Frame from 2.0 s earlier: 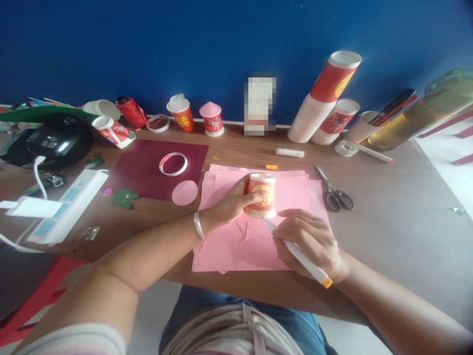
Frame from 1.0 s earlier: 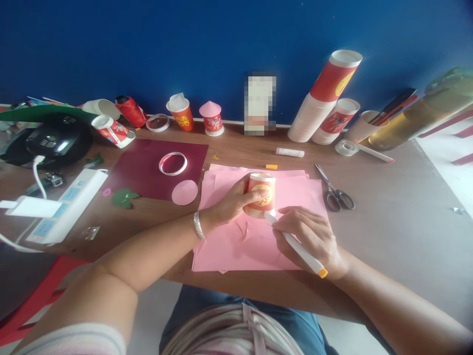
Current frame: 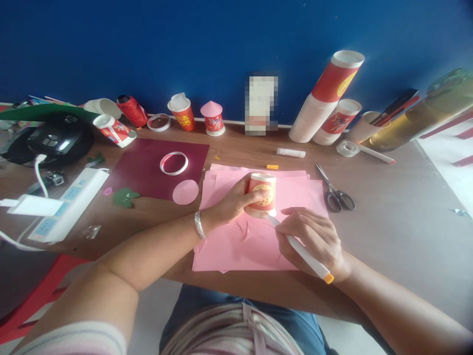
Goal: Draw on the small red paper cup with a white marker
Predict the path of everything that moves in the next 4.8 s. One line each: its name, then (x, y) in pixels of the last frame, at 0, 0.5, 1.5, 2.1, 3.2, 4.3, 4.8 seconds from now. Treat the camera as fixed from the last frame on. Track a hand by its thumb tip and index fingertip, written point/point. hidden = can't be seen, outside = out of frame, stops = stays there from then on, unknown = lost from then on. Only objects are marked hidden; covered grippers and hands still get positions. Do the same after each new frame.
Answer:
white marker with orange end: (302, 250) (299, 248) (300, 244) (301, 244) (299, 248) (292, 259) (302, 246)
right hand: (282, 228)/(278, 236) (281, 228)/(276, 236) (281, 223)/(279, 229) (282, 223)/(280, 231) (281, 225)/(277, 236) (273, 241)/(269, 252) (283, 227)/(279, 234)

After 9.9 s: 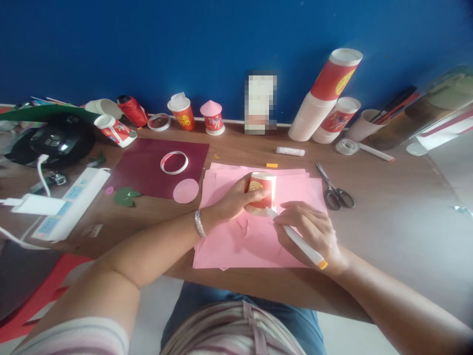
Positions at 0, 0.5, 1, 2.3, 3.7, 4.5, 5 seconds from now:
right hand: (279, 219)/(278, 227) (284, 217)/(281, 227) (284, 218)/(281, 230) (286, 224)/(279, 235) (281, 223)/(279, 233) (283, 221)/(280, 232) (283, 226)/(278, 237)

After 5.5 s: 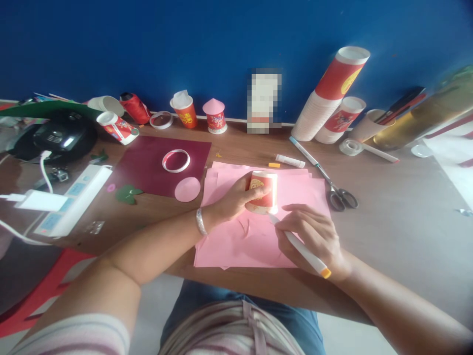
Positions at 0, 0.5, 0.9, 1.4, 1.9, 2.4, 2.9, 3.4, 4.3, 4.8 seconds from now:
right hand: (283, 224)/(279, 234) (282, 226)/(275, 235) (285, 229)/(279, 238) (287, 227)/(282, 236) (280, 233)/(276, 243) (281, 233)/(277, 241) (282, 226)/(279, 233) stops

